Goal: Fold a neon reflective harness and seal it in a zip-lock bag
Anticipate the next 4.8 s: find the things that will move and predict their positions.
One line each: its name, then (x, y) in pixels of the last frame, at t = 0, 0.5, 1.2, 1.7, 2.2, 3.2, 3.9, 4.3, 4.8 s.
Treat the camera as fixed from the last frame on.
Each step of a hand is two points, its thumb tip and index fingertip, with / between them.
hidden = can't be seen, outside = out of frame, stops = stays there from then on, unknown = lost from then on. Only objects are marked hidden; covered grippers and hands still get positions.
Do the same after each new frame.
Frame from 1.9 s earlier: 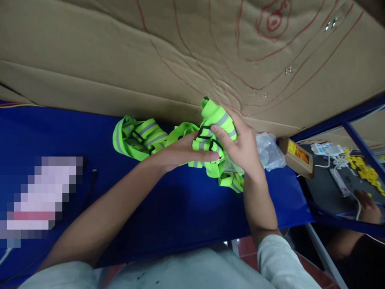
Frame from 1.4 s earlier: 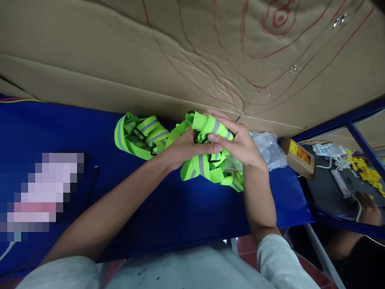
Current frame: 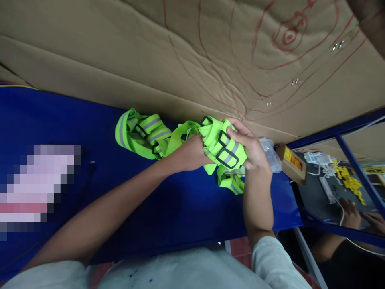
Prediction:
neon reflective harness: (223, 144) (211, 139) (209, 126) (205, 128) (239, 120) (248, 174) (242, 174) (242, 170) (244, 169)
clear zip-lock bag: hidden hidden hidden (253, 152) (246, 147) (231, 137) (204, 146) (201, 156) (197, 164)
left hand: (226, 161)/(229, 145) (223, 160)/(222, 148) (232, 144)/(209, 103) (196, 113)/(196, 105) (205, 109)/(204, 86) (226, 160)/(220, 169) (214, 170)/(235, 147) (200, 184)/(230, 161) (196, 182)/(227, 165)
right hand: (225, 127)/(216, 121) (207, 154)/(211, 119) (224, 119)/(199, 121) (205, 129)/(208, 118) (239, 125)/(239, 109) (248, 176)/(248, 165) (243, 171)/(240, 161) (247, 165)/(246, 157) (250, 163)/(247, 155)

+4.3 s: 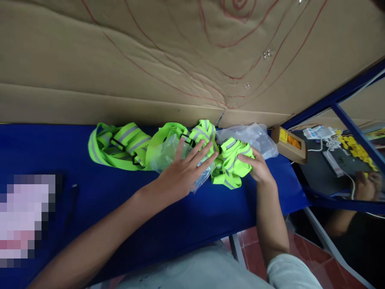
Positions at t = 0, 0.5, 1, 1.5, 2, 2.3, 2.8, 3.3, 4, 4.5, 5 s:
neon reflective harness: (232, 163) (234, 162) (231, 168) (227, 177) (221, 171) (217, 167) (210, 170) (211, 168) (211, 170) (216, 166) (205, 155)
clear zip-lock bag: (180, 159) (176, 168) (187, 162) (187, 166) (183, 159) (180, 160) (178, 159) (178, 159) (178, 163) (176, 165) (162, 161)
left hand: (192, 185)/(217, 157) (187, 185)/(215, 161) (194, 178)/(208, 148) (209, 189)/(220, 159) (204, 176)/(214, 155) (201, 176)/(211, 154) (201, 173)/(211, 151) (204, 179)/(212, 154) (205, 181)/(213, 148) (211, 173)/(215, 150) (203, 162)/(211, 130)
right hand: (236, 157)/(235, 148) (238, 154)/(235, 146) (233, 167)/(228, 157) (225, 178)/(219, 163) (216, 167)/(214, 157) (214, 164)/(213, 154) (203, 188)/(205, 156) (212, 172)/(205, 166) (208, 174)/(201, 172) (211, 172)/(210, 161) (195, 152)/(206, 139)

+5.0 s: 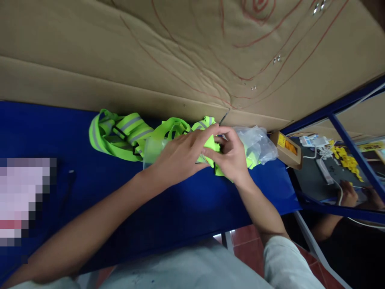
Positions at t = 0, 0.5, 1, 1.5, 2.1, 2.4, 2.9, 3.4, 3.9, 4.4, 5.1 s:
neon reflective harness: (209, 151) (196, 135) (180, 140) (186, 138) (195, 146) (210, 161) (205, 161) (196, 160) (195, 164) stops
clear zip-lock bag: (168, 153) (161, 136) (161, 136) (177, 132) (195, 144) (210, 160) (205, 158) (197, 158) (195, 162) stops
left hand: (205, 158)/(217, 127) (198, 140)/(192, 99) (196, 140)/(206, 117) (206, 166)/(221, 115) (195, 147)/(206, 116) (195, 160)/(205, 147) (196, 155)/(192, 156) (190, 146)/(190, 146) (196, 148)/(190, 153) (199, 146)/(198, 149) (195, 146)/(196, 147)
right hand: (201, 147)/(212, 135) (196, 138)/(197, 125) (192, 139)/(187, 133) (194, 166)/(181, 149) (216, 153)/(213, 154) (216, 162)/(208, 167) (225, 154)/(221, 146) (217, 144)/(215, 132) (212, 151)/(215, 153) (209, 148)/(210, 151) (211, 146)/(215, 149)

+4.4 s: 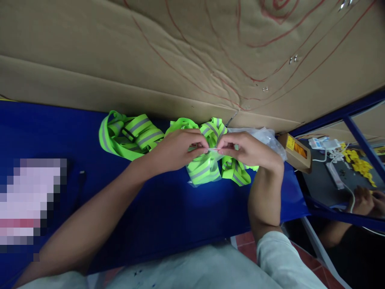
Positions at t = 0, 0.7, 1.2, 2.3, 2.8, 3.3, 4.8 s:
neon reflective harness: (203, 168) (202, 168) (203, 168) (204, 171) (207, 168) (212, 169) (247, 121)
clear zip-lock bag: (203, 166) (203, 166) (203, 167) (204, 170) (207, 167) (212, 167) (252, 107)
left hand: (207, 149)/(206, 151) (204, 149)/(204, 149) (206, 149)/(206, 150) (204, 151)/(206, 152) (207, 151)/(205, 153) (203, 155)/(201, 157) (207, 162)/(209, 137)
right hand: (217, 151)/(219, 154) (220, 149)/(224, 151) (215, 151)/(216, 151) (215, 153)/(216, 152) (218, 152)/(219, 154) (220, 154)/(222, 158) (246, 129)/(260, 97)

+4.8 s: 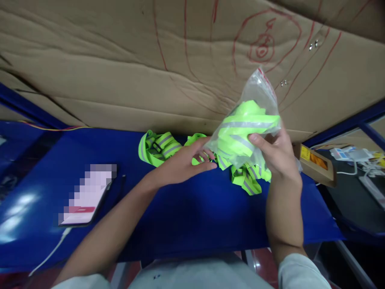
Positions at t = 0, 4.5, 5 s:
neon reflective harness: (245, 132) (111, 136) (111, 136)
clear zip-lock bag: (248, 122) (111, 133) (111, 133)
neon reflective harness: hidden (171, 143) (226, 144)
right hand: (244, 138)/(254, 114) (173, 126)/(174, 119) (252, 122)/(238, 119)

